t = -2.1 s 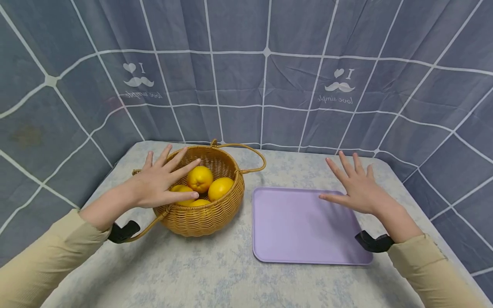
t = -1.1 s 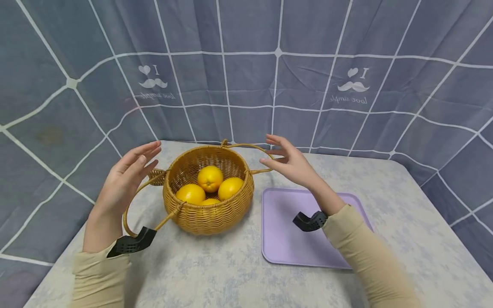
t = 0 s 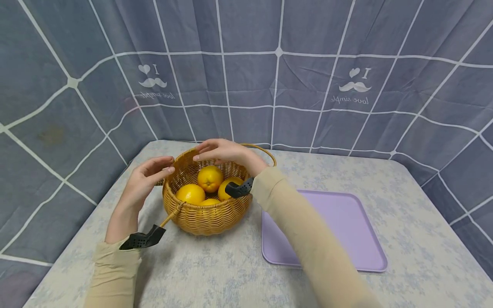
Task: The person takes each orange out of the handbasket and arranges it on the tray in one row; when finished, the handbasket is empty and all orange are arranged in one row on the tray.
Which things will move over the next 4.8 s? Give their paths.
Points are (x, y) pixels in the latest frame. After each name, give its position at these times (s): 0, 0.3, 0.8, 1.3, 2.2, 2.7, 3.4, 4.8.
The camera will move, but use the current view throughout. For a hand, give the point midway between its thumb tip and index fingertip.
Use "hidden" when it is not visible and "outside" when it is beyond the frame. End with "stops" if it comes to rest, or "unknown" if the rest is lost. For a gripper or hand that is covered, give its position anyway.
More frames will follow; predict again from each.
yellow orange: (210, 178) (210, 178) (209, 179) (211, 182) (209, 179) (205, 170) (259, 154) (279, 210)
right hand: (192, 155) (195, 161) (200, 176) (205, 183) (200, 177) (200, 164) (260, 151) (278, 211)

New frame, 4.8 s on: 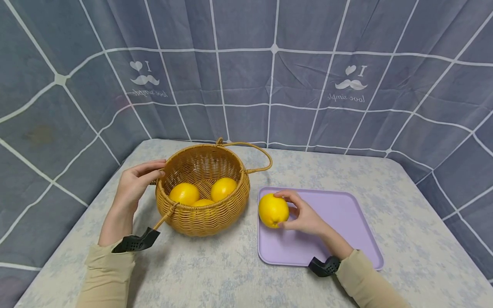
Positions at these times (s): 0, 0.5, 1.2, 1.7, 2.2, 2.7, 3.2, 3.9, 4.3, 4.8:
yellow orange: (273, 210) (273, 213) (272, 215) (270, 217) (264, 219) stops
right hand: (273, 211) (272, 214) (269, 215) (270, 215) (271, 207) (263, 184) (232, 155) (191, 135) (176, 144) (173, 162)

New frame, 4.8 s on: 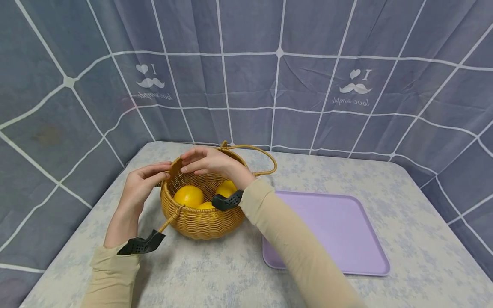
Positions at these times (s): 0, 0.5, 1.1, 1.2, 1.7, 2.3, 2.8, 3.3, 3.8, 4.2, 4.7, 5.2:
right hand: (178, 164) (179, 177) (178, 188) (179, 190) (181, 194) (184, 198) (186, 196) (187, 200) (187, 200) (189, 198) stops

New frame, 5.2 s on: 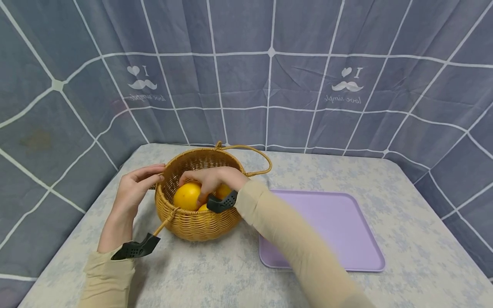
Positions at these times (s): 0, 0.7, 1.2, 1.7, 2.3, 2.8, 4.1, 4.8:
yellow orange: (189, 198) (198, 182) (226, 173) (264, 180) (299, 188) (308, 198) (303, 219) (303, 221)
right hand: (185, 196) (198, 180) (228, 172) (269, 181) (301, 190) (308, 198) (300, 218) (297, 217)

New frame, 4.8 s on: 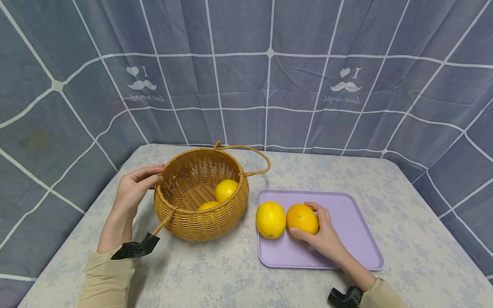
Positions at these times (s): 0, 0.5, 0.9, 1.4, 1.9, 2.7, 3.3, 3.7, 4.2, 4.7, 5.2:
yellow orange: (302, 220) (301, 220) (302, 221) (301, 219) (300, 218) (304, 208) stops
right hand: (296, 217) (297, 218) (296, 217) (296, 216) (296, 215) (291, 179) (246, 155) (214, 154) (192, 162) (192, 175) (190, 185)

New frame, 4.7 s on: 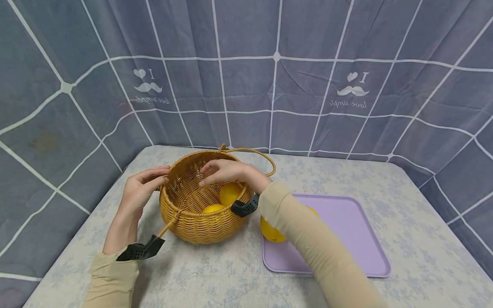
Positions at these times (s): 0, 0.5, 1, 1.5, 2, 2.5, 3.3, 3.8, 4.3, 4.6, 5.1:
yellow orange: (230, 194) (230, 194) (230, 194) (230, 194) (230, 194) (230, 194) (223, 202) (218, 204) (216, 206) (214, 205) (205, 198)
right hand: (197, 179) (195, 188) (194, 189) (196, 191) (195, 196) (199, 197) (206, 202) (205, 205) (203, 204) (204, 206) (197, 193)

